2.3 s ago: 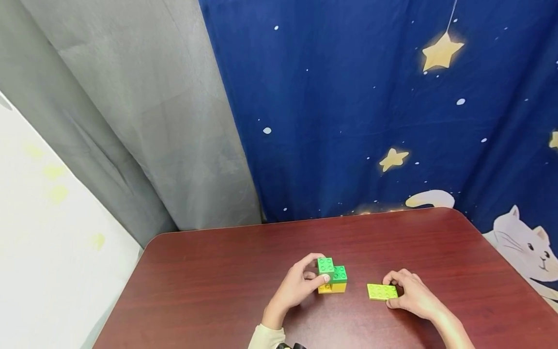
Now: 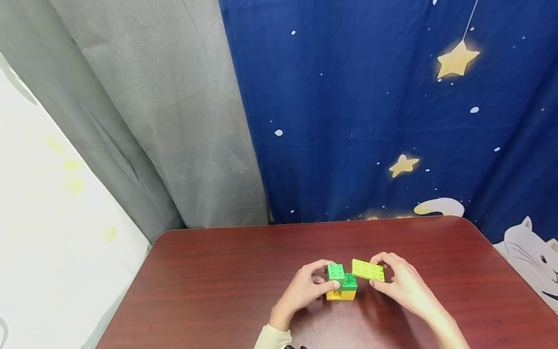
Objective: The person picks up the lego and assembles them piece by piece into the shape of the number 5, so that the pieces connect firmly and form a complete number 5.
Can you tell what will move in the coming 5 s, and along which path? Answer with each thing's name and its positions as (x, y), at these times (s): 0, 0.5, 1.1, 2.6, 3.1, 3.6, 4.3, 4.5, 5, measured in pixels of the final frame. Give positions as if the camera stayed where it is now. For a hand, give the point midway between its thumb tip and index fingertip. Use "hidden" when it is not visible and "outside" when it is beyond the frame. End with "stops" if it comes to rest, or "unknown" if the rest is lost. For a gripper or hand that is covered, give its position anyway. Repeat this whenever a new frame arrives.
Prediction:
lime green flat lego plate: (368, 270) (358, 269) (349, 270) (345, 270) stops
left hand: (335, 277) (334, 277) (335, 276) (328, 265) stops
right hand: (367, 275) (355, 275) (347, 275) (342, 274) stops

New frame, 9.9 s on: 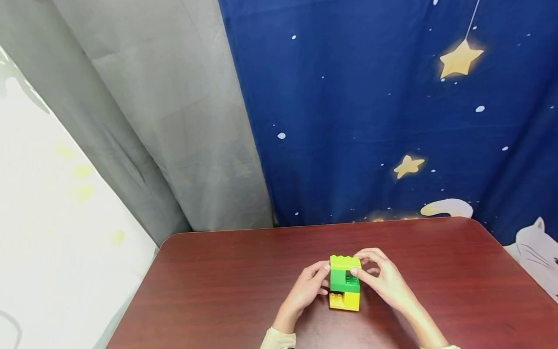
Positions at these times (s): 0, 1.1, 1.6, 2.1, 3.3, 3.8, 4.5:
left hand: (327, 266) (330, 275) (328, 277) (329, 280) stops

